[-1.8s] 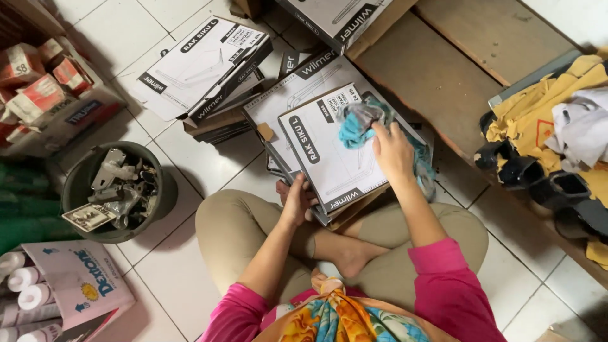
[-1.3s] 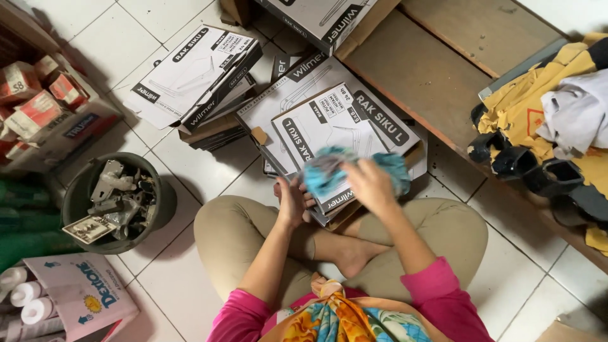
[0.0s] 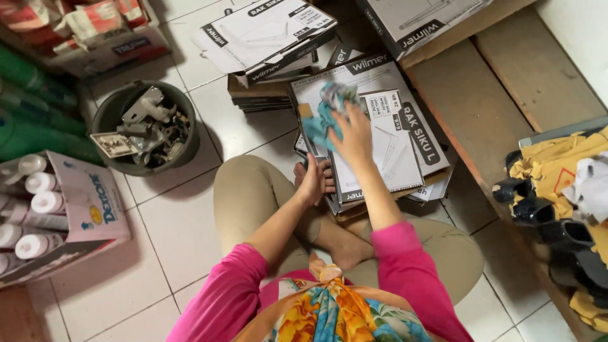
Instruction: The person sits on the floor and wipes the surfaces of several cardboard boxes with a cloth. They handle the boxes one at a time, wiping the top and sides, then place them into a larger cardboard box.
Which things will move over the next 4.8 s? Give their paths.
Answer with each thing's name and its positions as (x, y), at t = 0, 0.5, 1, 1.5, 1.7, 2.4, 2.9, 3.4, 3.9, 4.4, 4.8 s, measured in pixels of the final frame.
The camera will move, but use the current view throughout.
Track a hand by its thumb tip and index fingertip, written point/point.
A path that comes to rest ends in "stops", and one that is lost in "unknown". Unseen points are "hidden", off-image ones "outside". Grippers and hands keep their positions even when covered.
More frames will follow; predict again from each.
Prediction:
blue and grey cloth: (331, 112) (406, 154) (405, 156) (367, 101) (345, 145) (407, 169) (409, 173) (438, 173) (433, 172) (428, 170) (425, 169)
small white Wilmer bracket box: (373, 147) (372, 145) (370, 146) (367, 149) (370, 148) (365, 148) (354, 119) (358, 121) (368, 125) stops
large white Wilmer bracket box: (423, 17) (423, 17) (423, 17) (423, 17) (423, 17) (423, 17) (423, 17) (423, 17) outside outside outside
left hand: (308, 155)/(337, 162) (347, 170)/(336, 161) (350, 175)/(332, 160) (358, 175)/(339, 158) (351, 177)/(337, 161) (351, 177)/(334, 155) (339, 148)/(318, 134) (334, 137)/(315, 116) (405, 34)/(386, 45) (428, 15)/(390, 29) (418, 44)/(393, 37)
right hand: (329, 126)/(331, 113) (414, 173)/(418, 160) (413, 159)/(422, 147) (362, 120)/(366, 105) (354, 165)/(350, 152) (417, 176)/(426, 167) (417, 182)/(425, 171) (444, 180)/(455, 171) (443, 177)/(452, 169) (436, 174)/(445, 165) (435, 173)/(441, 164)

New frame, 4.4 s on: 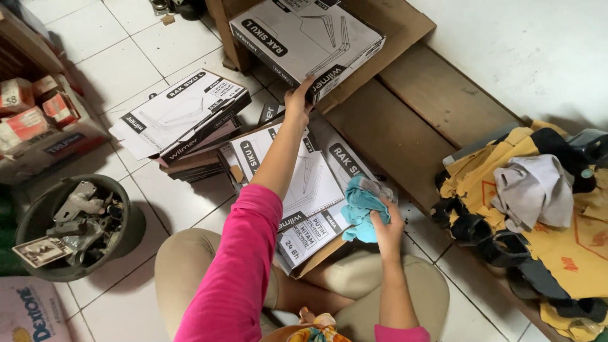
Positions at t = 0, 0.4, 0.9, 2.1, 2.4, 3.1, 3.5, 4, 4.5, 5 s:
blue and grey cloth: (366, 207) (363, 207) (388, 213) (296, 137) (252, 158) (329, 216) (243, 195) (328, 168) (319, 229) (340, 257)
large white Wilmer bracket box: (309, 40) (316, 54) (336, 147) (285, 202) (283, 198) (287, 198) (288, 202) (284, 201) (298, 194) (300, 198)
left hand: (315, 73)/(295, 87) (320, 96)/(300, 93) (318, 207)/(307, 186) (290, 263)/(278, 234) (295, 267)/(283, 236) (272, 271)/(278, 229) (295, 267)/(280, 233) (287, 258)/(278, 230) (264, 243)/(280, 229) (295, 247)/(274, 228)
right hand: (374, 210)/(380, 198) (373, 209)/(377, 198) (399, 210)/(410, 203) (303, 148)/(301, 131) (256, 179)/(248, 162) (340, 230)/(335, 217) (245, 219)/(230, 207) (339, 185)/(332, 174) (336, 243)/(332, 235) (326, 261)/(350, 247)

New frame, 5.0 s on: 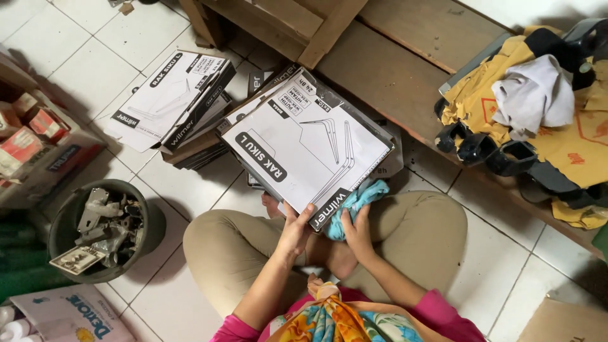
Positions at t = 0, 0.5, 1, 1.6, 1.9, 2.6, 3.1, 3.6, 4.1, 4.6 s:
blue and grey cloth: (355, 204) (341, 176) (313, 142) (326, 157) (326, 157) (326, 157) (326, 157) (320, 143) (344, 6) (266, 65)
large white Wilmer bracket box: (308, 147) (306, 158) (307, 155) (299, 149) stops
flattened brown cardboard box: (295, 14) (295, 14) (295, 14) (295, 14) outside outside outside stops
left hand: (312, 199)/(288, 189) (310, 202)/(286, 194) (312, 210)/(287, 194) (304, 217)/(289, 187) (296, 212)/(294, 202) (294, 211)/(293, 195) (295, 210)/(287, 203) (295, 210)/(287, 205) stops
right hand: (343, 209)/(364, 191) (332, 208)/(340, 191) (326, 157)/(322, 144) (341, 54)/(342, 49) (322, 29)/(325, 35) (334, 1)/(340, 7) (338, 49)/(340, 54) (330, 134)/(315, 123) (339, 15)/(345, 5) (279, 63)/(266, 52)

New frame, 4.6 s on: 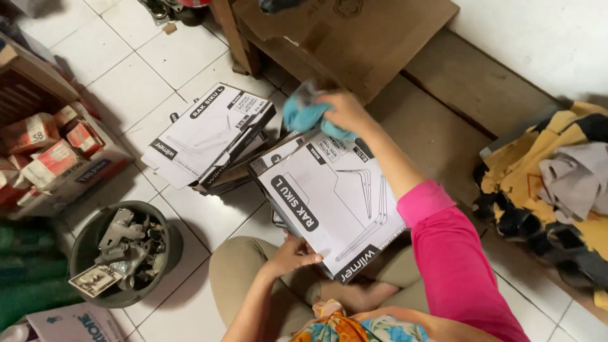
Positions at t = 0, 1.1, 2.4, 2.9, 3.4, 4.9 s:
blue and grey cloth: (310, 111) (371, 199) (371, 199) (444, 140) stops
large white Wilmer bracket box: (334, 199) (339, 201) (445, 141) (446, 133) stops
flattened brown cardboard box: (351, 33) (351, 33) (351, 33) (363, 26) (363, 32) (352, 43)
left hand: (321, 259)/(312, 253) (316, 221)/(288, 209) (416, 111)/(398, 92) (369, 73)/(380, 64) (339, 90)/(342, 75) (326, 96)/(320, 98)
right hand: (326, 115)/(314, 102) (402, 216)/(422, 189) (432, 219)/(459, 203) (411, 160)/(437, 137) (414, 162)/(438, 141) (403, 172)/(438, 143)

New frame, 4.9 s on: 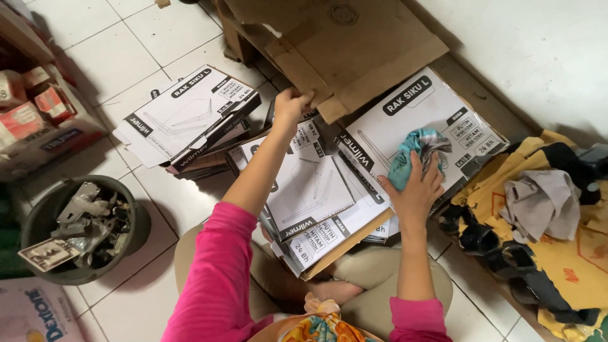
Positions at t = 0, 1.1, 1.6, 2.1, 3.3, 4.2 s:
blue and grey cloth: (420, 154) (389, 55) (351, 88) (283, 128) (270, 54) (322, 25)
flattened brown cardboard box: (340, 38) (310, 54) (311, 65) (306, 77) (294, 50) (288, 28)
left hand: (312, 91)/(307, 93) (299, 140)/(295, 143) (297, 146)/(293, 143) (280, 154)/(270, 141) (294, 141)/(291, 144) (291, 138)/(287, 146)
right hand: (378, 176)/(415, 151) (376, 82)/(385, 66) (364, 98)/(358, 82) (285, 162)/(283, 152) (266, 79)/(257, 67) (318, 27)/(320, 14)

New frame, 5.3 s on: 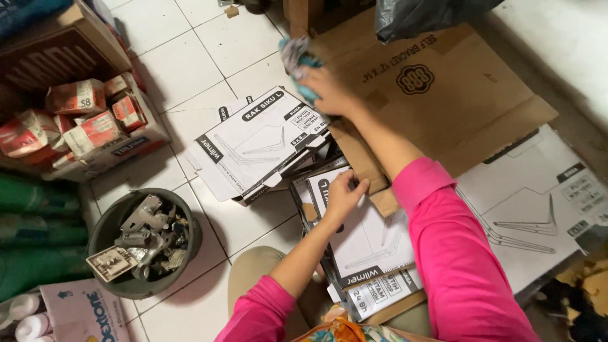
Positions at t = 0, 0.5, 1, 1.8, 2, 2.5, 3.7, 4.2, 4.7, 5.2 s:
blue and grey cloth: (299, 65) (456, 51) (302, 72) (395, 30) (341, 43) (344, 104) (300, 163) (510, 202) (419, 239) (355, 234)
flattened brown cardboard box: (418, 100) (418, 101) (421, 101) (393, 88) (412, 86) (417, 101) (424, 122) stops
left hand: (366, 182)/(358, 187) (354, 163)/(349, 164) (351, 164)/(347, 160) (353, 159)/(347, 161) (351, 160)/(344, 162) (351, 164)/(345, 162) (296, 219)/(282, 202) (374, 255)/(375, 238) (436, 249)/(416, 239) (351, 244)/(351, 223)
right hand: (314, 96)/(294, 83) (479, 53)/(481, 27) (306, 110)/(294, 94) (386, 31)/(404, 3) (346, 54)/(340, 31) (371, 140)/(356, 122) (291, 204)/(285, 187) (523, 226)/(543, 208) (412, 278)/(412, 256) (524, 314)/(541, 327)

